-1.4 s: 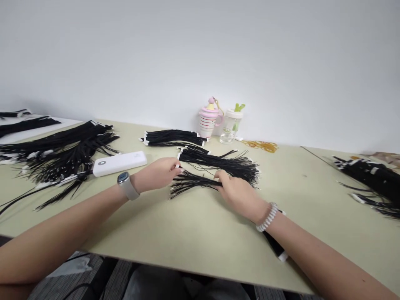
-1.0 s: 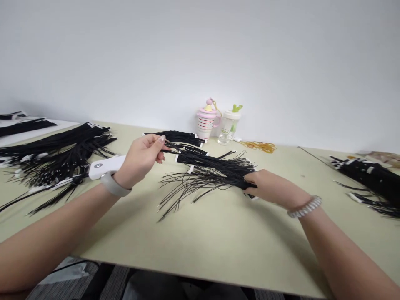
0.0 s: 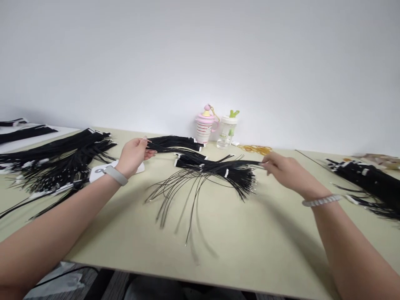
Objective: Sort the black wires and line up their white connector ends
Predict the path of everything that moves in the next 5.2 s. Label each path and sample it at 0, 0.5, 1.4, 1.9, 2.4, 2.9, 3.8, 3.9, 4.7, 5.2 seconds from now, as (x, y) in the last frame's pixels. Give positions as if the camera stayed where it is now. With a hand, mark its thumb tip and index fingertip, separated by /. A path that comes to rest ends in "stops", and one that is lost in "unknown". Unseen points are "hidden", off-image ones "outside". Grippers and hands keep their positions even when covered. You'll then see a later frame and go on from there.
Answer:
black wire harness with white connectors: (256, 164) (358, 165) (296, 151) (292, 157) (310, 162) (278, 150) (255, 201) (251, 208) (238, 211) (233, 199)
black wire harness with white connectors: (197, 175) (211, 184) (204, 187) (196, 190) (237, 134) hidden hidden hidden hidden hidden
left hand: (150, 139)/(152, 144) (158, 150)/(155, 155) (216, 176)/(215, 180) (196, 177)/(199, 179) (234, 132)/(235, 125) (218, 152)/(225, 173) (200, 183)/(201, 183) (199, 184)/(198, 187) (199, 186)/(198, 193) (188, 171)/(182, 181)
right hand: (264, 164)/(265, 167) (399, 143)/(374, 141) (281, 152)/(286, 146) (275, 154)/(320, 145) (312, 153)/(320, 144) (279, 149)/(284, 137) (383, 151)/(392, 136) (383, 136)/(377, 125) (207, 188)/(212, 197) (239, 165)/(232, 166)

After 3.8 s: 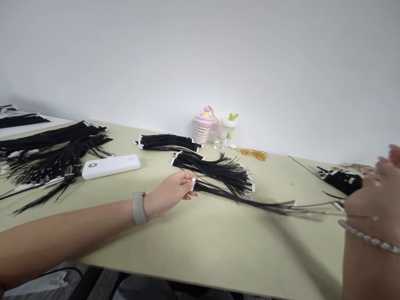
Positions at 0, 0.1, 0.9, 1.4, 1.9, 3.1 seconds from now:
black wire harness with white connectors: (250, 203) (246, 210) (233, 212) (228, 200) (225, 197) (227, 178)
left hand: (197, 182)/(198, 182) (196, 184)/(195, 186) (196, 186)/(194, 192) (186, 170)/(179, 180) (187, 176)/(181, 184) (186, 167)/(180, 182)
right hand: (371, 161)/(380, 148) (373, 147)/(368, 136) (204, 188)/(208, 197) (236, 167)/(229, 168) unknown

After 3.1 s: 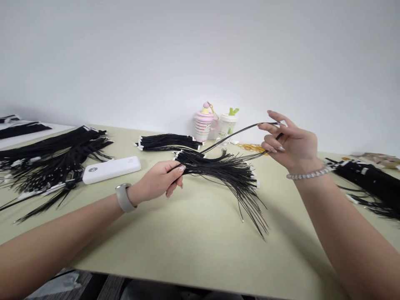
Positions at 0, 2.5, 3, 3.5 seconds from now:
black wire harness with white connectors: (228, 177) (193, 191) (219, 165) (228, 203)
left hand: (185, 167)/(179, 184) (109, 131)/(98, 126) (189, 136)/(186, 143) (210, 181)/(196, 185)

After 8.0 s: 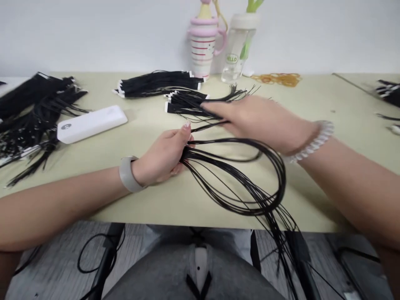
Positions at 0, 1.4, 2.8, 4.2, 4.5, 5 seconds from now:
black wire harness with white connectors: (241, 179) (242, 186) (246, 188) (244, 189) (242, 189) (240, 190)
left hand: (195, 124)/(194, 145) (192, 137)/(196, 151) (199, 137)/(202, 154) (197, 137)/(202, 153) (196, 137)/(200, 154) (199, 136)/(201, 159)
right hand: (221, 124)/(206, 106) (256, 129)/(255, 135) unknown

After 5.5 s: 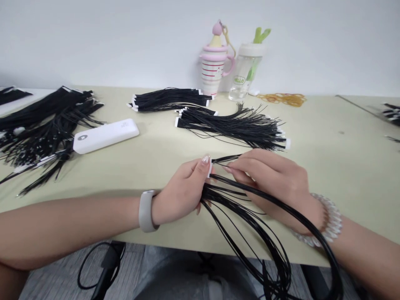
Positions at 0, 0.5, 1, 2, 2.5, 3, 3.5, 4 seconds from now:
black wire harness with white connectors: (256, 218) (257, 220) (257, 220) (263, 228) stops
right hand: (238, 173)/(232, 175) (238, 177)/(239, 183) (235, 174)/(236, 178) (232, 172)/(234, 179) (226, 169)/(230, 174) (225, 168)/(230, 175) (230, 166)/(234, 171) (231, 166)/(233, 174)

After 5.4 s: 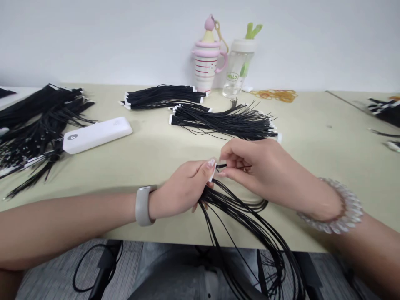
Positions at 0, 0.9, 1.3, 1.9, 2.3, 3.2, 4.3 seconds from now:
left hand: (220, 159)/(212, 183) (228, 174)/(212, 194) (227, 166)/(212, 191) (221, 172)/(212, 190) (222, 175)/(213, 193) (213, 156)/(209, 175) (214, 159)/(209, 178)
right hand: (224, 170)/(227, 167) (225, 181)/(221, 180) (223, 175)/(226, 179) (222, 175)/(224, 180) (225, 177)/(224, 182) (227, 162)/(229, 168) (222, 164)/(223, 165)

